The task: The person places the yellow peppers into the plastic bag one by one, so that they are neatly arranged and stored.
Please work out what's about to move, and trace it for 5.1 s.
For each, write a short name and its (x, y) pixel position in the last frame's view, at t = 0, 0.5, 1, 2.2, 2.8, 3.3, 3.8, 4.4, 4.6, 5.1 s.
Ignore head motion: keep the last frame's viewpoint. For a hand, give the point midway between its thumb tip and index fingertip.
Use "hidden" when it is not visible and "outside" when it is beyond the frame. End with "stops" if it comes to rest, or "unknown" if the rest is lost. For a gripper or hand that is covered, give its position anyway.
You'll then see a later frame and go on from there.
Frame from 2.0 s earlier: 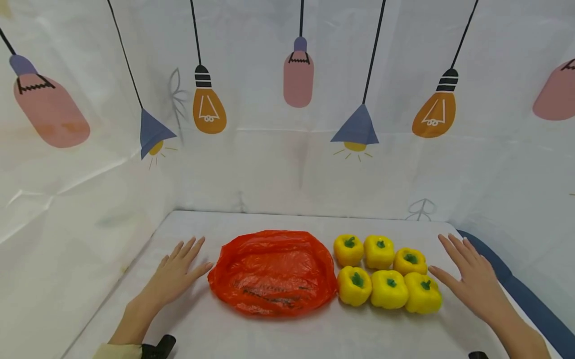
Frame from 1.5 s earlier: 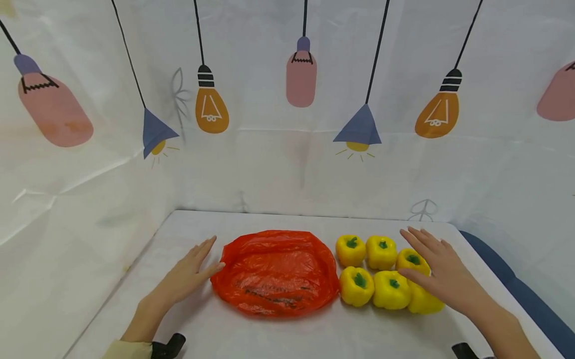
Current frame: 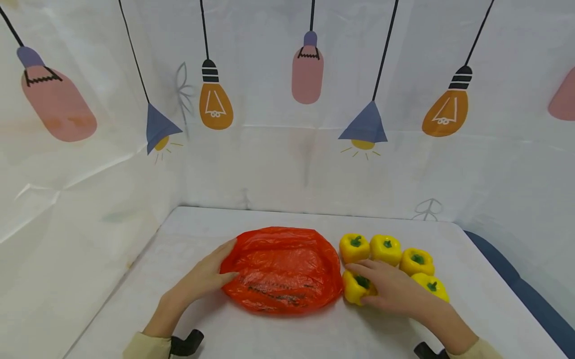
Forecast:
yellow bell pepper: (358, 286) (356, 273) (323, 257) (268, 250) stops
yellow bell pepper: (392, 293) (392, 293) (392, 293) (392, 293) (392, 293) (392, 293) (392, 293) (392, 293) (389, 294) (378, 281)
right hand: (353, 288) (352, 276) (318, 259) (260, 250) (274, 254) (306, 267) (348, 280) (374, 292) (382, 295) (375, 283)

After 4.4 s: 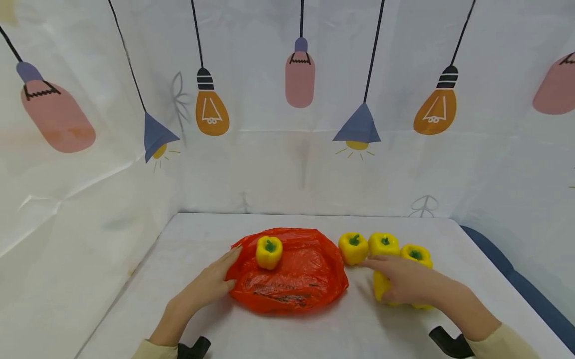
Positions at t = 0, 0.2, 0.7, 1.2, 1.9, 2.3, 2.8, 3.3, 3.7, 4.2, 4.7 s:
yellow bell pepper: (388, 287) (388, 286) (377, 276) (340, 253) (299, 250) stops
yellow bell pepper: (424, 295) (424, 295) (424, 295) (424, 295) (424, 295) (424, 295) (424, 295) (424, 295) (424, 295) (427, 287) (417, 283)
right hand: (374, 288) (382, 290) (375, 279) (338, 257) (295, 252) (295, 251) (325, 251) (381, 258) (415, 270) (431, 287) (418, 282)

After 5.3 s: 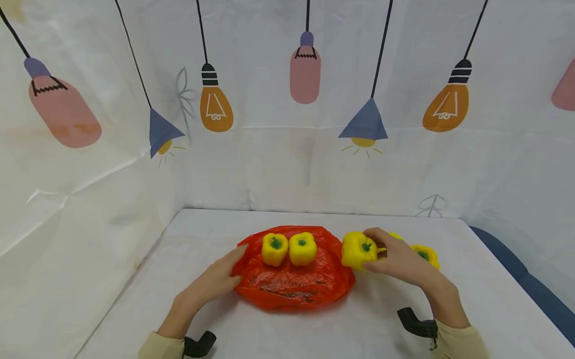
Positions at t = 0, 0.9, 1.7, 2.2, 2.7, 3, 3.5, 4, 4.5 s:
yellow bell pepper: (359, 250) (329, 248) stops
yellow bell pepper: (359, 246) (359, 246) (359, 246) (357, 246) (356, 239) (352, 236) (302, 258) (270, 275) (262, 274)
right hand: (364, 253) (332, 248) (356, 239) (359, 248) (358, 242) (352, 238) (300, 261) (267, 278) (263, 283)

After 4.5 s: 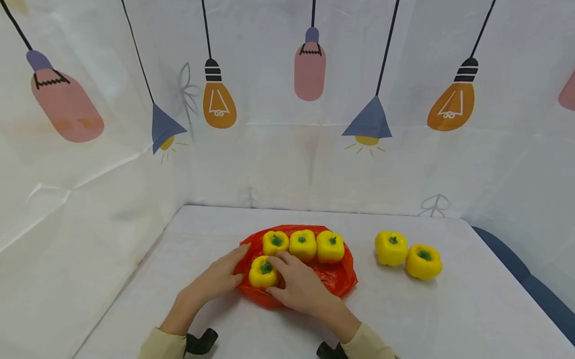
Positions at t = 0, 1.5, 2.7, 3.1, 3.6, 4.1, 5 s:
yellow bell pepper: (391, 248) (388, 248) (365, 231) (336, 243) (302, 269) (300, 273) (299, 273)
right hand: (265, 281) (388, 245) (363, 231) (337, 241) (300, 271) (298, 281) (368, 244)

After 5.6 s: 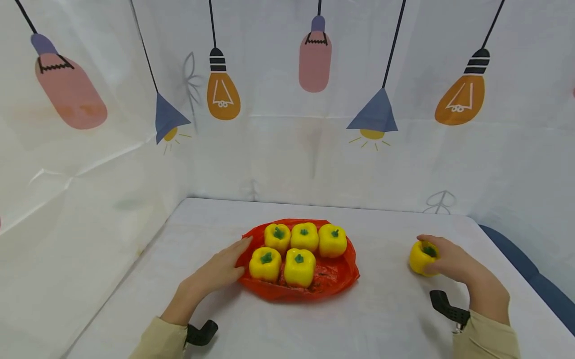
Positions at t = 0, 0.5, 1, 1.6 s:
yellow bell pepper: (424, 257) (414, 253) (385, 244) (337, 261)
right hand: (427, 256) (416, 251) (387, 244) (338, 263)

